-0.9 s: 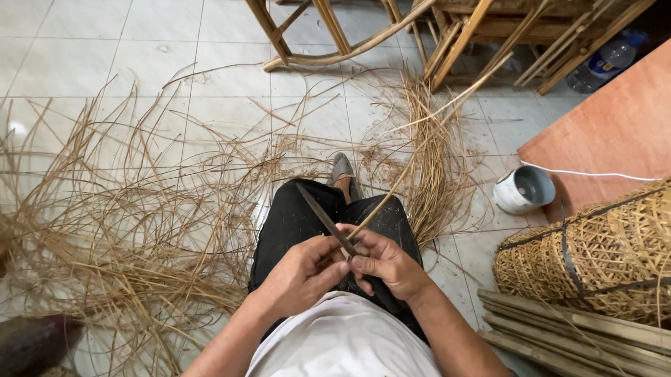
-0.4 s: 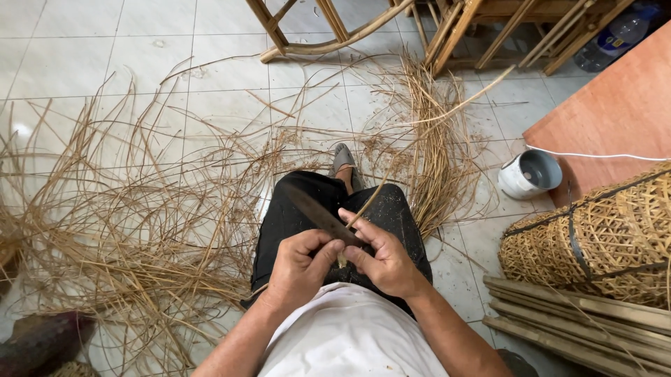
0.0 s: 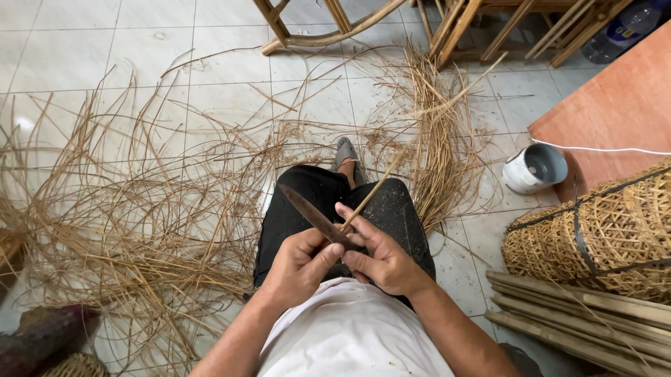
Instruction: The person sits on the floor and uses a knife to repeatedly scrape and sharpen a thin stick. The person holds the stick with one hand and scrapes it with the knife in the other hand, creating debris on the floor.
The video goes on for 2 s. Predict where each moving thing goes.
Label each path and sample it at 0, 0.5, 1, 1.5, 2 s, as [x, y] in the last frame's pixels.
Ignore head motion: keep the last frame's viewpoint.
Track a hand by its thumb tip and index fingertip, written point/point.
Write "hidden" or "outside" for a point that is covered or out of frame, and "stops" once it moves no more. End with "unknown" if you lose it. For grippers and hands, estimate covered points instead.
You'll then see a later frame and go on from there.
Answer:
dark-bladed knife: [339, 237] [339, 238] [336, 240] [358, 232] [356, 236]
long thin rattan stick: [408, 146] [412, 131] [410, 156] [421, 143] [421, 138]
left hand: [347, 239]/[347, 253] [341, 247]/[355, 246] [340, 251]/[350, 247] [332, 243]/[340, 253] [332, 237]/[336, 249]
right hand: [344, 258]/[336, 211] [341, 253]/[336, 207] [342, 256]/[334, 211] [357, 245]/[341, 214] [360, 258]/[329, 216]

